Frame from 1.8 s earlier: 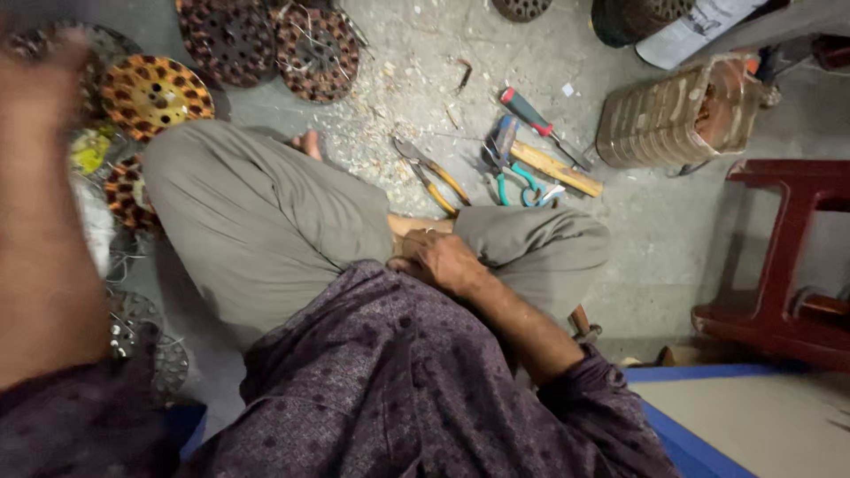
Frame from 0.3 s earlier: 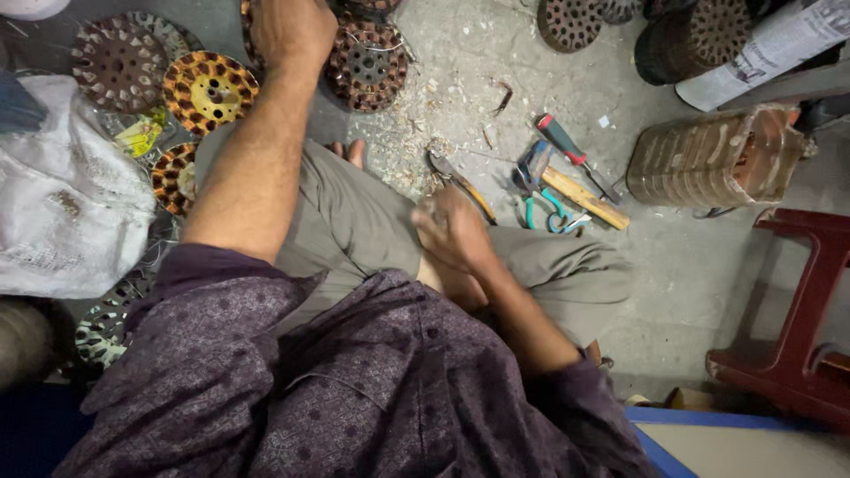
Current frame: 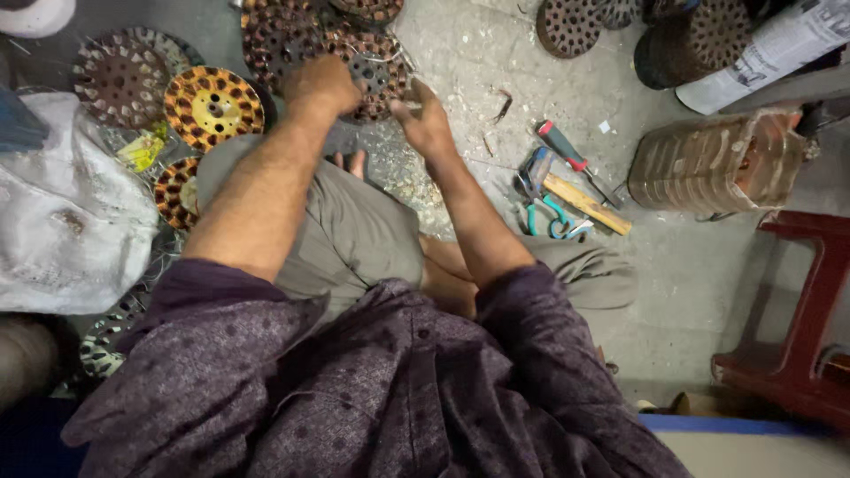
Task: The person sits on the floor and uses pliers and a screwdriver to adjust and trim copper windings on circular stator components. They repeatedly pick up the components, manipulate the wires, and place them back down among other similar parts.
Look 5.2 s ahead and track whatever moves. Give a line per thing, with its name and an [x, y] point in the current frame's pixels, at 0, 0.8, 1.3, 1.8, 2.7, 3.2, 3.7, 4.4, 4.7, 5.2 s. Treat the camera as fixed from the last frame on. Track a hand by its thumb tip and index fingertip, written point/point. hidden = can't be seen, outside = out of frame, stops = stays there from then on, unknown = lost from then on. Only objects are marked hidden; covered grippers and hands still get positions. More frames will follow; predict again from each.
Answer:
round stator with dark copper windings: [367, 73] [466, 99] [458, 106] [448, 105] [457, 92] [469, 86] [467, 88] [450, 96] [455, 103] [448, 110]
yellow-handled pliers: [463, 201] [463, 201] [466, 200] [477, 168] [484, 156] [478, 161] [475, 162] [480, 149] [481, 149] [470, 152]
left hand: [361, 88]/[336, 79] [459, 111]/[449, 76] [457, 122]/[462, 85] [447, 121]/[457, 87] [447, 80]/[443, 57] [438, 63]/[447, 44] [439, 68]/[445, 45] [455, 116]/[460, 82] [458, 122]/[466, 91] [450, 126]/[457, 101]
right hand: [380, 89]/[408, 63] [475, 138]/[482, 125] [463, 213]/[471, 195] [459, 184]/[458, 187] [486, 181]/[474, 178] [488, 163]/[473, 162] [483, 163]/[468, 158] [470, 176]/[467, 154] [469, 175]/[466, 154] [459, 171]/[469, 163]

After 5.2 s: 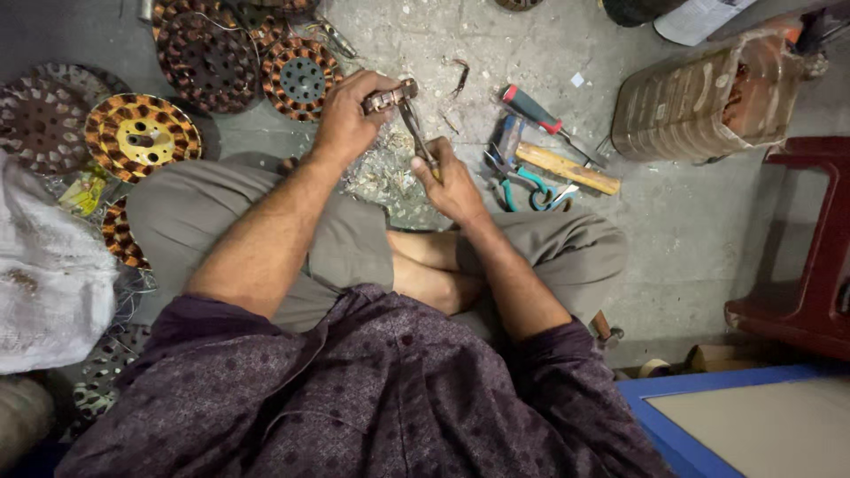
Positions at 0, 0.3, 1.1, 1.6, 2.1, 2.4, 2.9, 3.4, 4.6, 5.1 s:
right hand: [414, 161]/[426, 150] [402, 170]/[418, 165] [417, 150]/[436, 163] [412, 168]/[412, 157] [410, 160]/[435, 150] [397, 165]/[419, 169] [411, 152]/[436, 163] [421, 165]/[418, 150] [410, 159]/[427, 160] [419, 149]/[433, 161]

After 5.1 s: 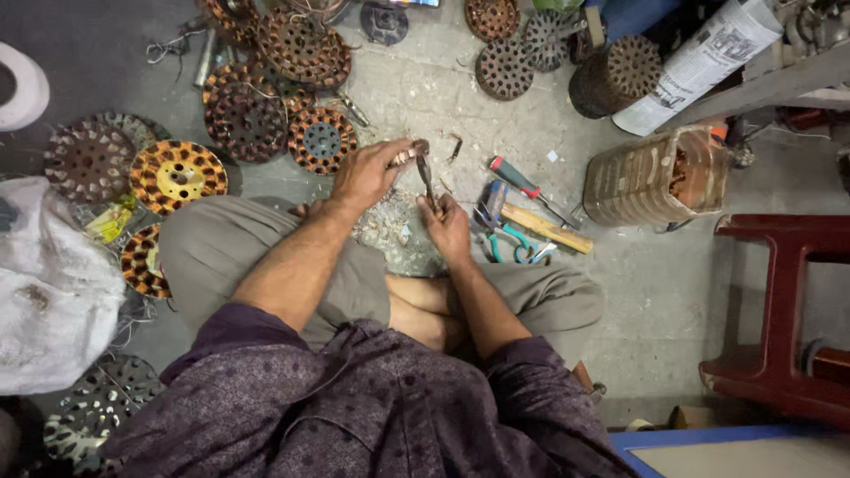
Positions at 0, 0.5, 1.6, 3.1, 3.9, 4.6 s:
right hand: [419, 201]/[431, 212] [420, 214]/[416, 200] [409, 211]/[424, 213] [419, 215]/[423, 204] [411, 205]/[428, 208] [420, 214]/[417, 207]

